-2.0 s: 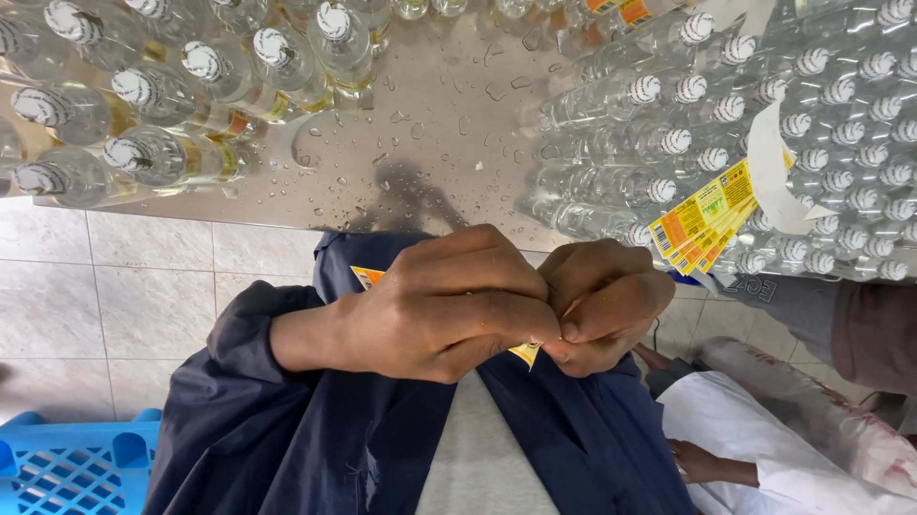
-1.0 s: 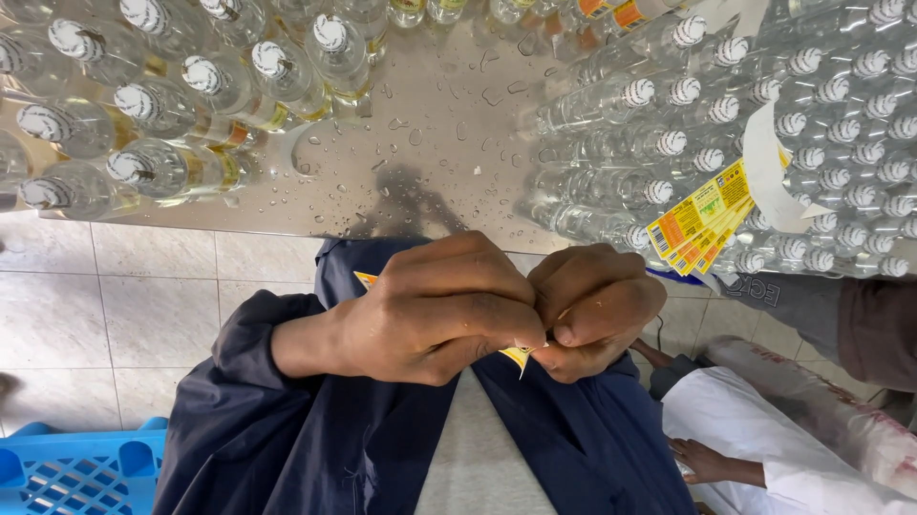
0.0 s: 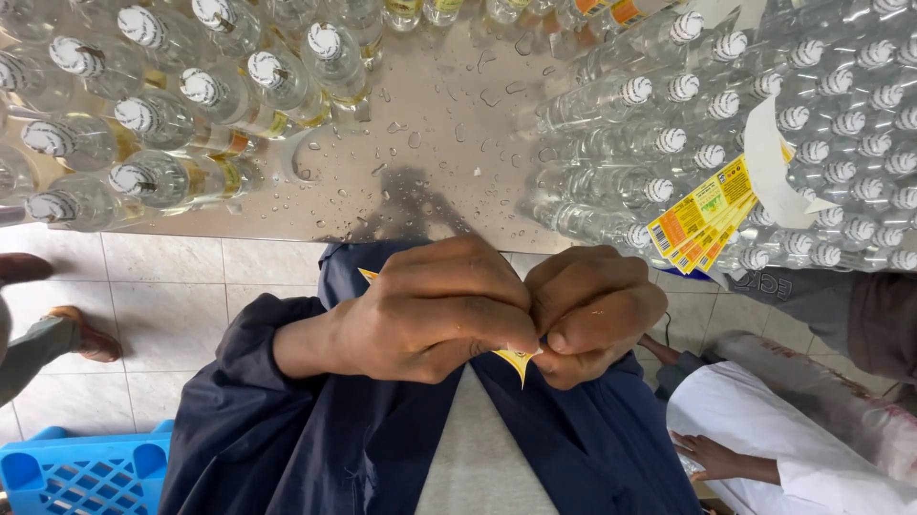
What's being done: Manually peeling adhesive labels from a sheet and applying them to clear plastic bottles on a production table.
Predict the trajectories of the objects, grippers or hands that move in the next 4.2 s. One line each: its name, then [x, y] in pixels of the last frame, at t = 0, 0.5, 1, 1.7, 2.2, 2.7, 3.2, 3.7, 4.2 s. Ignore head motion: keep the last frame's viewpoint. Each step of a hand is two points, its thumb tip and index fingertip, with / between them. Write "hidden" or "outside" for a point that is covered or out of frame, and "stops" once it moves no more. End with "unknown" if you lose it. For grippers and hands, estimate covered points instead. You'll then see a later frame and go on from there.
yellow adhesive label: [513, 359] [511, 355] [511, 352] [506, 348] [501, 344] [494, 346] [487, 309] [495, 286] [486, 320]
left hand: [508, 327]/[531, 338] [515, 333]/[534, 336] [520, 333]/[534, 335] [519, 328]/[528, 329] [505, 322]/[516, 328] [504, 325]/[514, 327] [463, 295]/[466, 299] [479, 308]/[488, 322] [460, 324]/[480, 355]
right hand: [531, 354]/[562, 336] [545, 365]/[555, 341] [543, 347]/[546, 334] [532, 343]/[536, 328] [522, 332]/[537, 326] [512, 349]/[525, 332] [527, 232]/[527, 243] [516, 292]/[530, 304] [474, 319]/[475, 289]

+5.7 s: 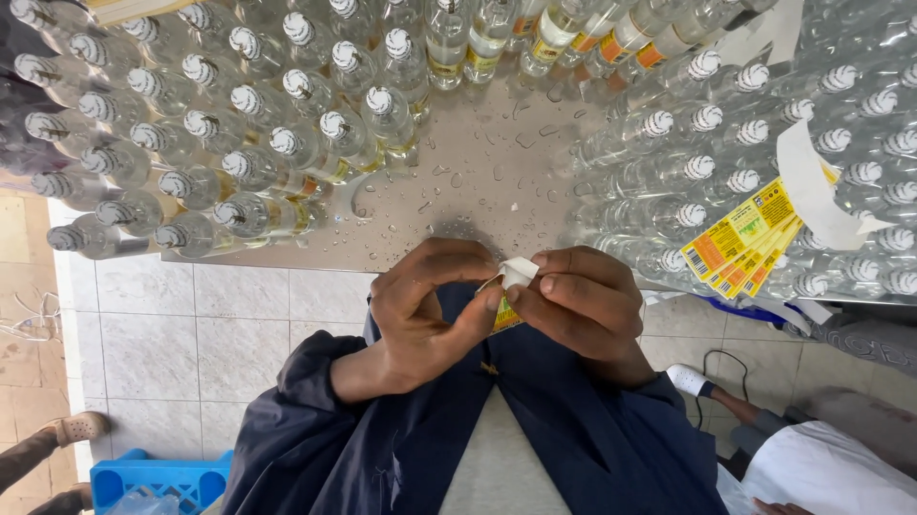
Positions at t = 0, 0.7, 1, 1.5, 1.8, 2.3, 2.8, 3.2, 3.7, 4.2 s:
yellow adhesive label: [509, 298] [518, 291] [504, 286] [511, 322] [510, 333] [525, 332] [527, 354] [529, 336] [529, 333] [550, 326]
left hand: [499, 287]/[491, 267] [509, 289]/[504, 273] [483, 270]/[490, 271] [482, 306]/[513, 315] [496, 317]/[510, 328] [503, 327]/[533, 347] [499, 307]/[520, 318] [493, 356]/[506, 357] [535, 356]/[549, 361] [487, 328]/[500, 306]
right hand: [525, 262]/[507, 292] [528, 260]/[519, 303] [531, 252]/[506, 295] [518, 299]/[542, 307] [522, 313]/[541, 322] [542, 316]/[567, 297] [583, 354]/[611, 372] [558, 323]/[573, 336] [573, 315]/[586, 326] [576, 334]/[611, 331]

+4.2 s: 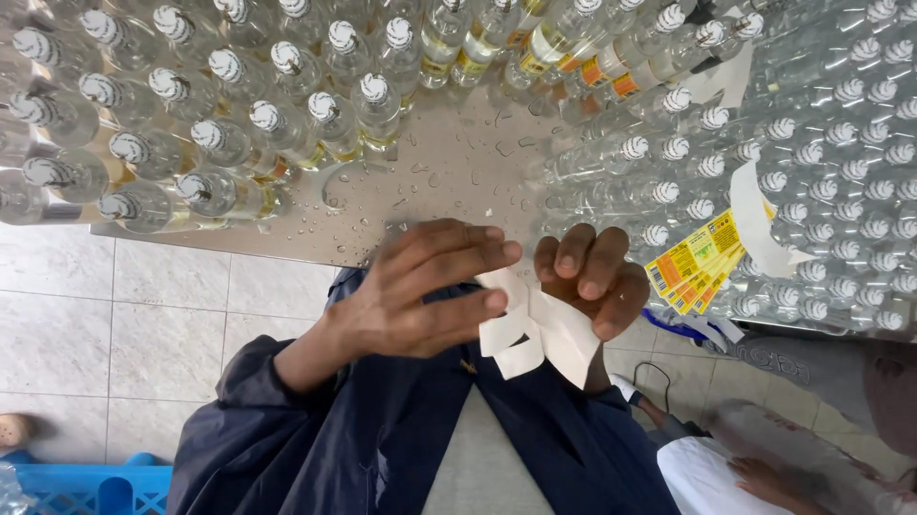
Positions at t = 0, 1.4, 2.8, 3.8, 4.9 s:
yellow adhesive label: [552, 329] [494, 256] [562, 313] [487, 252] [495, 252]
clear plastic bottle with white cap: [589, 162] [589, 162] [542, 181] [453, 180] [466, 181]
left hand: [494, 327]/[516, 306] [455, 292]/[454, 248] [532, 208]/[538, 180] [403, 179]/[465, 155] [418, 185]/[469, 155]
right hand: [569, 339]/[602, 337] [518, 274]/[539, 281] [571, 319]/[581, 304] [511, 245]/[501, 241] [512, 241]/[500, 239]

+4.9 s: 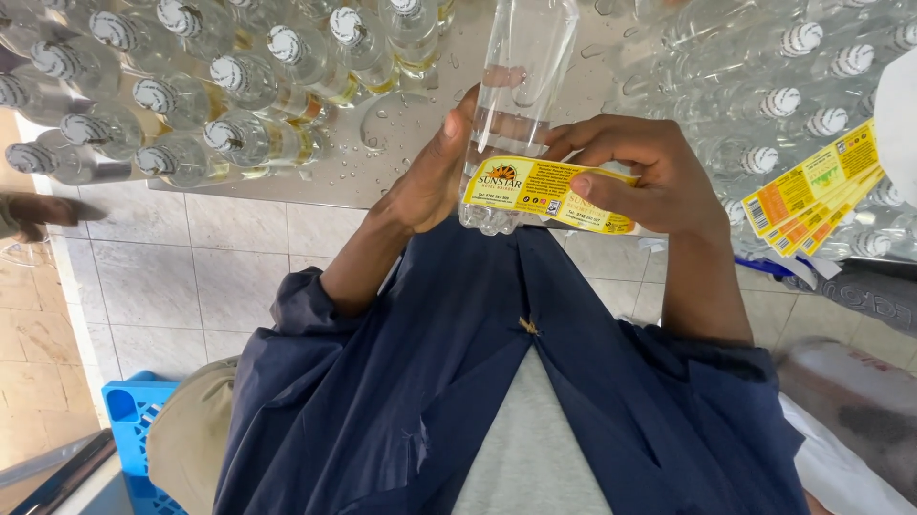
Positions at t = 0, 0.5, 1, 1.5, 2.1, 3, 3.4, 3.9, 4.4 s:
yellow adhesive label: [552, 196] [551, 194] [551, 192] [552, 191] [553, 192] [562, 142] [547, 153] [460, 206] [408, 165]
clear plastic bottle with white cap: [516, 112] [514, 111] [514, 111] [517, 108] [520, 111] [501, 54] [482, 53] [386, 148] [337, 160]
white label backing paper: hidden hidden hidden hidden hidden hidden hidden [532, 149] [462, 82]
left hand: [457, 121]/[519, 76] [457, 122]/[518, 78] [458, 126]/[518, 79] [459, 128]/[518, 75] [505, 182]/[513, 71] [416, 94]/[480, 50] [492, 161]/[486, 72] [396, 221]/[414, 126] [371, 176]/[358, 133]
right hand: [572, 183]/[558, 179] [568, 181]/[556, 177] [568, 183]/[554, 175] [570, 180]/[557, 179] [569, 185]/[559, 179] [435, 205]/[470, 117] [493, 224]/[489, 227] [548, 120]/[571, 131] [474, 126]/[506, 76]

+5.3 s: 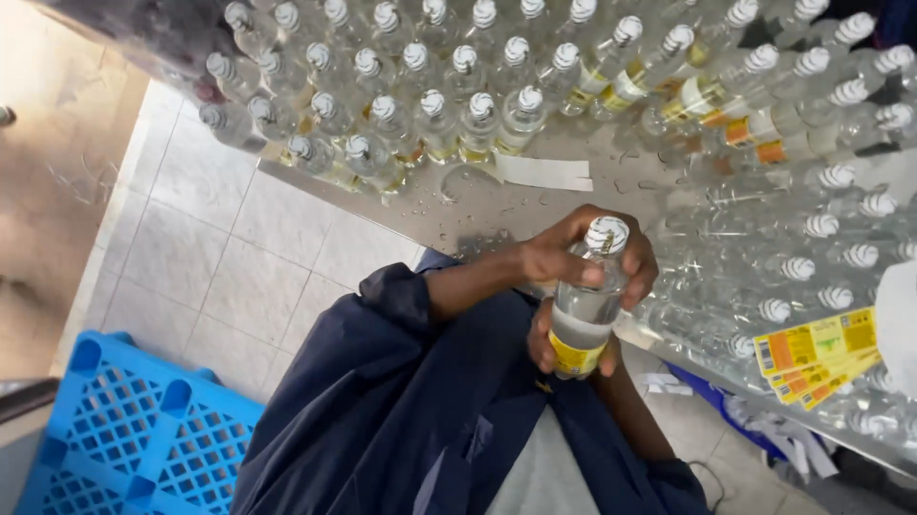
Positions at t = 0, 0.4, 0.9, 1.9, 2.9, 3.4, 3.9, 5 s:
clear plastic bottle with white cap: [587, 303] [435, 232] [421, 178] hidden hidden hidden hidden hidden
white label backing paper: [545, 173] [545, 173] [545, 173] [555, 176] [554, 222] [660, 335] hidden hidden
left hand: [598, 284]/[631, 273] [471, 231]/[460, 207] [443, 178]/[422, 145] [541, 189]/[557, 166] [565, 203]/[573, 195] [672, 324]/[668, 333] [703, 468]/[758, 457] [736, 374]/[821, 352]
right hand: [498, 288]/[507, 262] [477, 225]/[482, 218] [451, 232]/[451, 227] [575, 257]/[595, 245] [556, 225]/[552, 219] [699, 336]/[743, 328] [745, 450]/[733, 409] outside

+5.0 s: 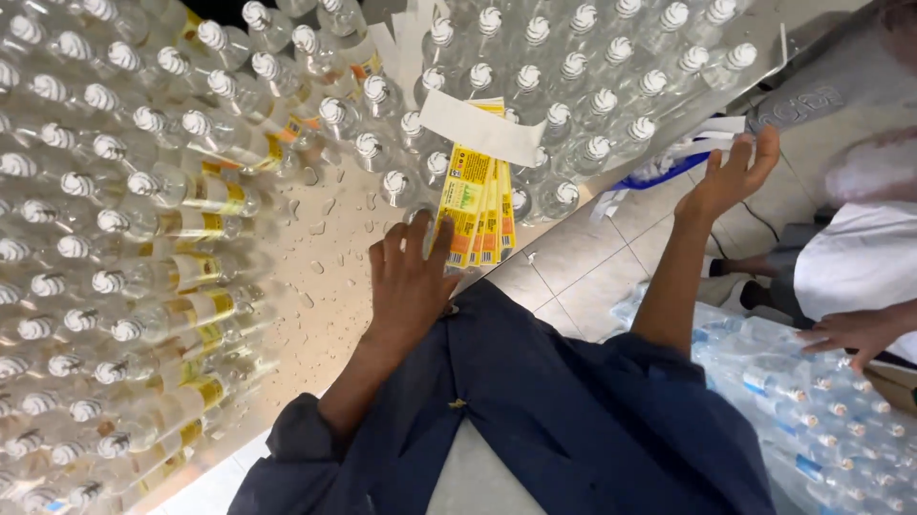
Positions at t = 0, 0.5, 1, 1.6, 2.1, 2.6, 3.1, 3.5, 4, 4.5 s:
yellow adhesive label: [467, 189] [461, 196] [437, 287] [242, 400] [263, 365] [258, 366] [251, 364] [240, 361] [260, 371] [269, 392]
left hand: [460, 278]/[448, 220] [458, 261]/[445, 254] [425, 413]/[416, 372] [150, 409]/[194, 394] [197, 394]/[205, 374] [215, 400]/[205, 384] [216, 388]/[187, 371] [195, 400]/[183, 390] [181, 423]/[160, 410] [196, 404]/[179, 397]
right hand: [749, 138]/[768, 129] [667, 229]/[666, 198] [447, 286]/[443, 300] [232, 420]/[237, 401] [229, 375]/[240, 347] [195, 410]/[200, 379] [200, 398]/[206, 387] [210, 399]/[216, 362] [249, 370]/[249, 365] [238, 375]/[251, 364]

